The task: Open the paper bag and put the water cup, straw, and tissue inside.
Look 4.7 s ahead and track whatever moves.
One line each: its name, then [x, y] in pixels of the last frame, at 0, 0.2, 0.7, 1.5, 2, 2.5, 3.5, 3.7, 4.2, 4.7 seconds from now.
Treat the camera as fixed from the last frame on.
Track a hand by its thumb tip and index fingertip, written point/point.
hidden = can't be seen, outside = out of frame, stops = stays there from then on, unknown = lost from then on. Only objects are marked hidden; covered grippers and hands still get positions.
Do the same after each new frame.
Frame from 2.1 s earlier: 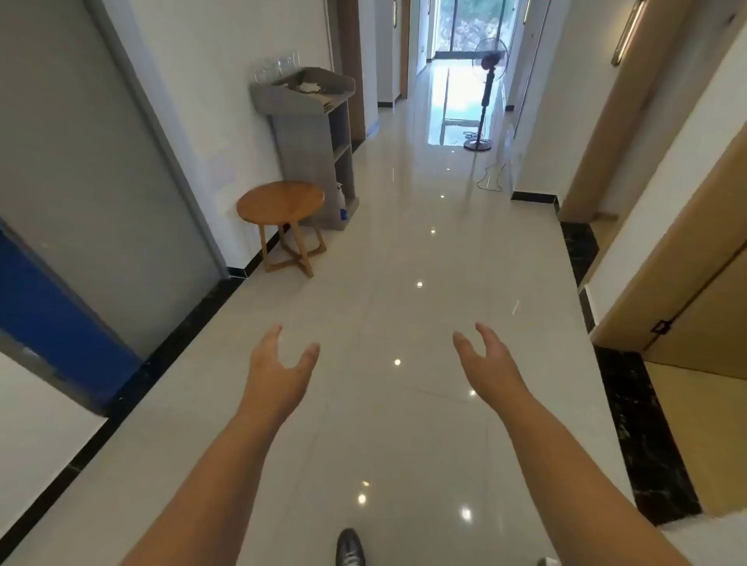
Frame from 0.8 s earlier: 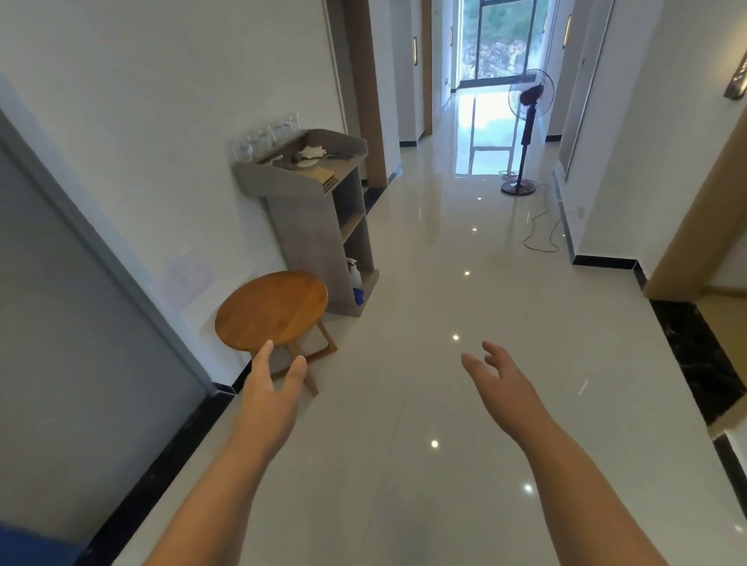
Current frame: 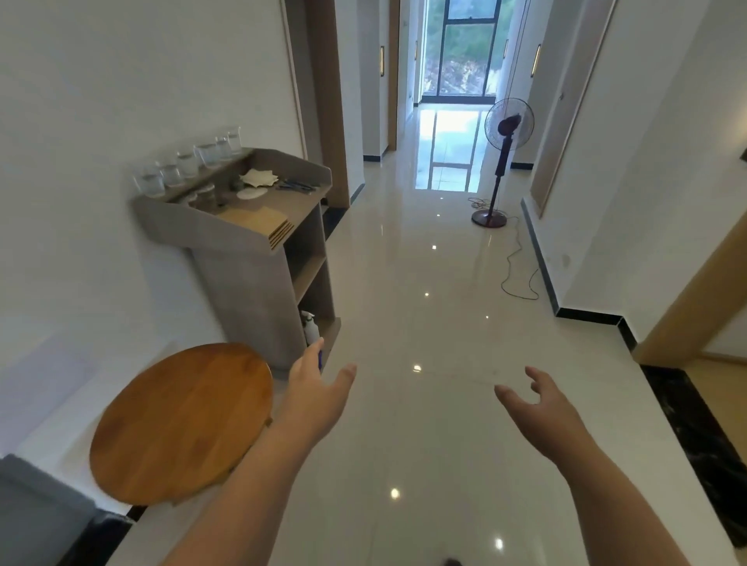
brown paper bag: [253, 221] [253, 221] [253, 221] [253, 221] [253, 221] [253, 221] [246, 216] [244, 214] [245, 211] [245, 204]
left hand: [352, 355]/[322, 331] [357, 306]/[331, 290] [321, 229]/[296, 219] [342, 168]/[329, 162] [286, 174]/[265, 171] [268, 209]/[246, 215] [272, 208]/[254, 219] [270, 204]/[253, 217] [264, 207]/[262, 207] [261, 210]/[255, 206]
right hand: [495, 384]/[522, 365] [472, 324]/[493, 314] [389, 233]/[400, 224] [394, 174]/[405, 170] [317, 165]/[318, 159] [273, 194]/[267, 199] [263, 218]/[257, 226] [262, 218]/[258, 226] [258, 218]/[258, 226] [246, 203]/[255, 209]

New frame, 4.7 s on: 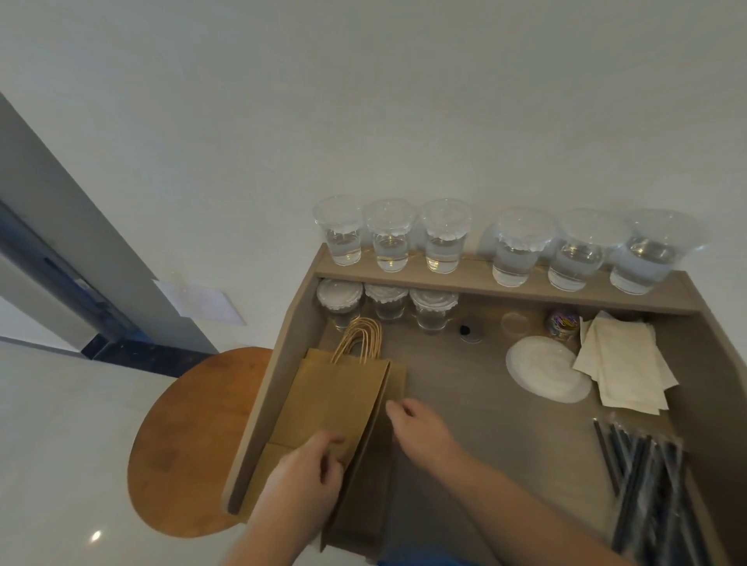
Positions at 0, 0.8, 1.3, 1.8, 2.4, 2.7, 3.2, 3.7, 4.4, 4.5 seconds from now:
brown paper bag: [324, 418] [413, 362] [476, 394] [584, 448] [553, 412] [550, 417] [542, 440] [511, 437] [514, 431] [509, 434]
left hand: [337, 457]/[347, 437] [389, 446]/[386, 435] unknown
right hand: [387, 400]/[390, 426] [456, 340]/[439, 347] unknown

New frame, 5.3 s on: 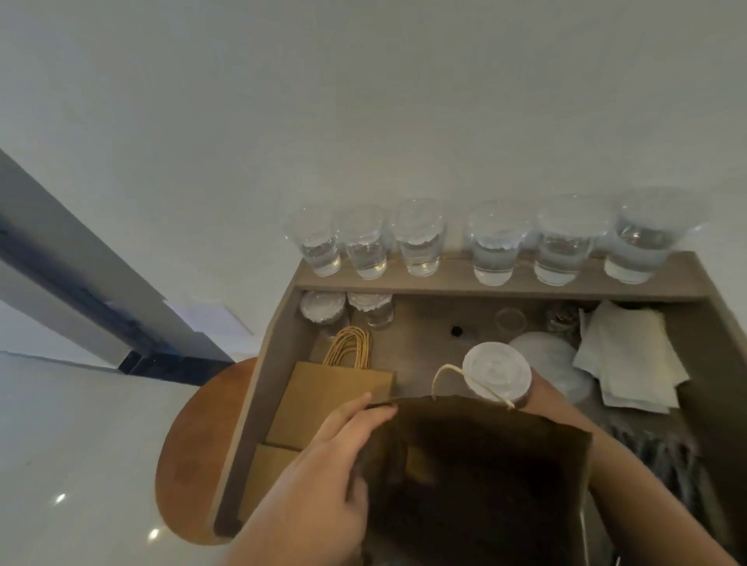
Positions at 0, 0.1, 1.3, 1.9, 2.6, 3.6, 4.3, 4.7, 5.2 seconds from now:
brown paper bag: [473, 484] [472, 487] [439, 532] [474, 493] [471, 514] [454, 492] [486, 468] stops
lidded plastic water cup: [500, 372] [509, 379] [413, 456] [446, 470] [467, 479] stops
wrapped black straw: hidden hidden hidden hidden [630, 511] [432, 442] [467, 437] stops
white tissue: [633, 356] [633, 356] [633, 356] [633, 356] [633, 356] [633, 356] [626, 336] [615, 331] [621, 336]
left hand: [361, 474]/[408, 405] [364, 473]/[411, 409] [412, 485]/[411, 385] [408, 504]/[429, 405] [440, 521]/[433, 407] [390, 482]/[415, 400] [422, 474]/[423, 385] [419, 466]/[421, 382] [423, 468]/[425, 385]

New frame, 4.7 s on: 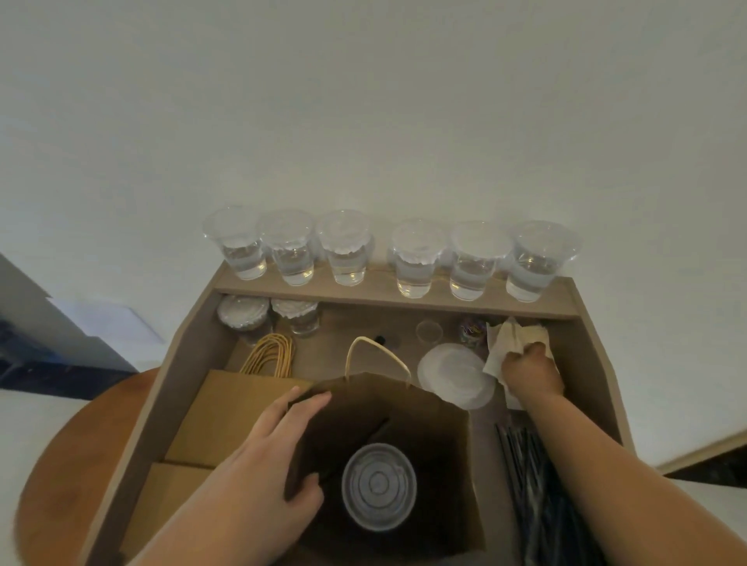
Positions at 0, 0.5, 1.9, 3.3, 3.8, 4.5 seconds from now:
brown paper bag: [391, 467] [387, 468] [381, 493] [382, 473] [379, 477] [381, 480]
white tissue: [514, 343] [518, 348] [384, 494] [379, 478] [379, 478] hidden
left hand: [325, 474]/[334, 389] [330, 475]/[338, 391] [299, 480]/[322, 401] [330, 532]/[316, 487] [328, 509]/[323, 477] [347, 454]/[342, 439]
right hand: [518, 355]/[527, 358] [529, 362]/[524, 361] [366, 440]/[362, 445] outside/[435, 532] [438, 507]/[433, 467] [424, 457]/[413, 438]

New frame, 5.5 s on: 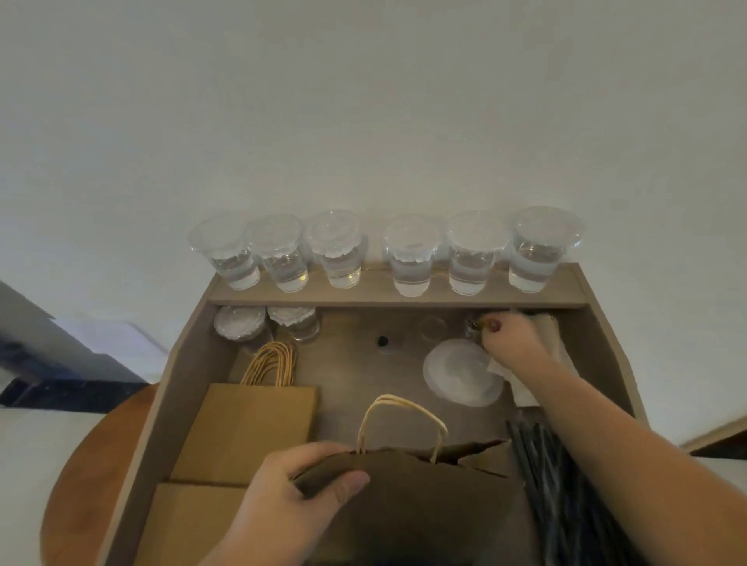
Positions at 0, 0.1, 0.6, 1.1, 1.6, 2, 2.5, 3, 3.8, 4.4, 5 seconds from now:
brown paper bag: [409, 499] [408, 500] [409, 527] [415, 532] [418, 540] [418, 540] [418, 540] [418, 540] [404, 529] [389, 543] [389, 557]
yellow paper clip: hidden hidden hidden hidden hidden [406, 523] [352, 541] [290, 552] hidden hidden hidden
left hand: [362, 483]/[368, 467] [368, 475]/[366, 456] [355, 494]/[340, 443] [354, 510]/[339, 461] [304, 528]/[318, 451] [396, 520]/[404, 474] [333, 535]/[336, 529] outside/[289, 544] [366, 506]/[358, 496] [360, 507]/[366, 497] [361, 505]/[368, 494]
right hand: [488, 329]/[479, 328] [482, 328]/[479, 332] [483, 324]/[483, 333] [489, 318]/[498, 331] [475, 394]/[471, 384] [431, 523]/[415, 506] [366, 549]/[364, 525] [295, 556]/[308, 551] [373, 486]/[376, 496] [356, 519]/[364, 510] [358, 520]/[364, 510]

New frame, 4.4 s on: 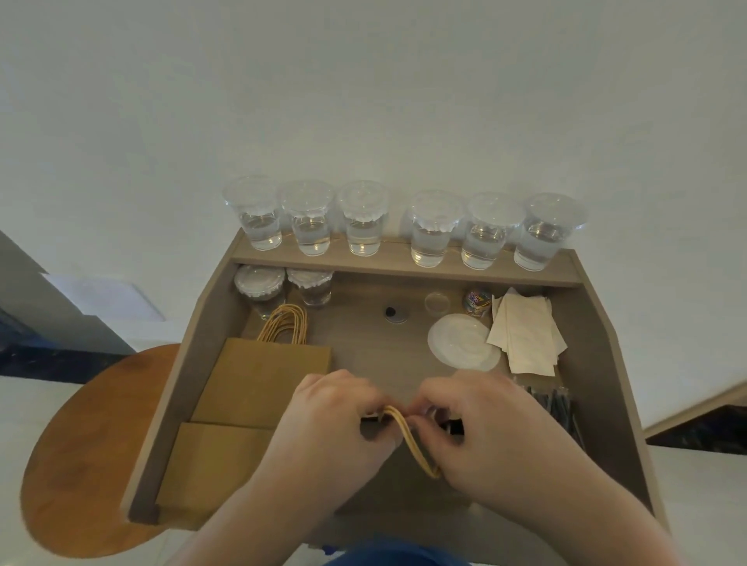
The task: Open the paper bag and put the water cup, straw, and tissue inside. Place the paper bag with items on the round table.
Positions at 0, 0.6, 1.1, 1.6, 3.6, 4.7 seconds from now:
brown paper bag: [399, 481] [399, 492] [400, 486] [398, 488] hidden outside
left hand: [412, 411]/[409, 412] [411, 412]/[411, 409] [411, 425]/[404, 414] [387, 421]/[394, 415] unknown
right hand: [409, 421]/[413, 417] [412, 420]/[414, 416] [411, 409]/[413, 408] [394, 414]/[405, 413] unknown

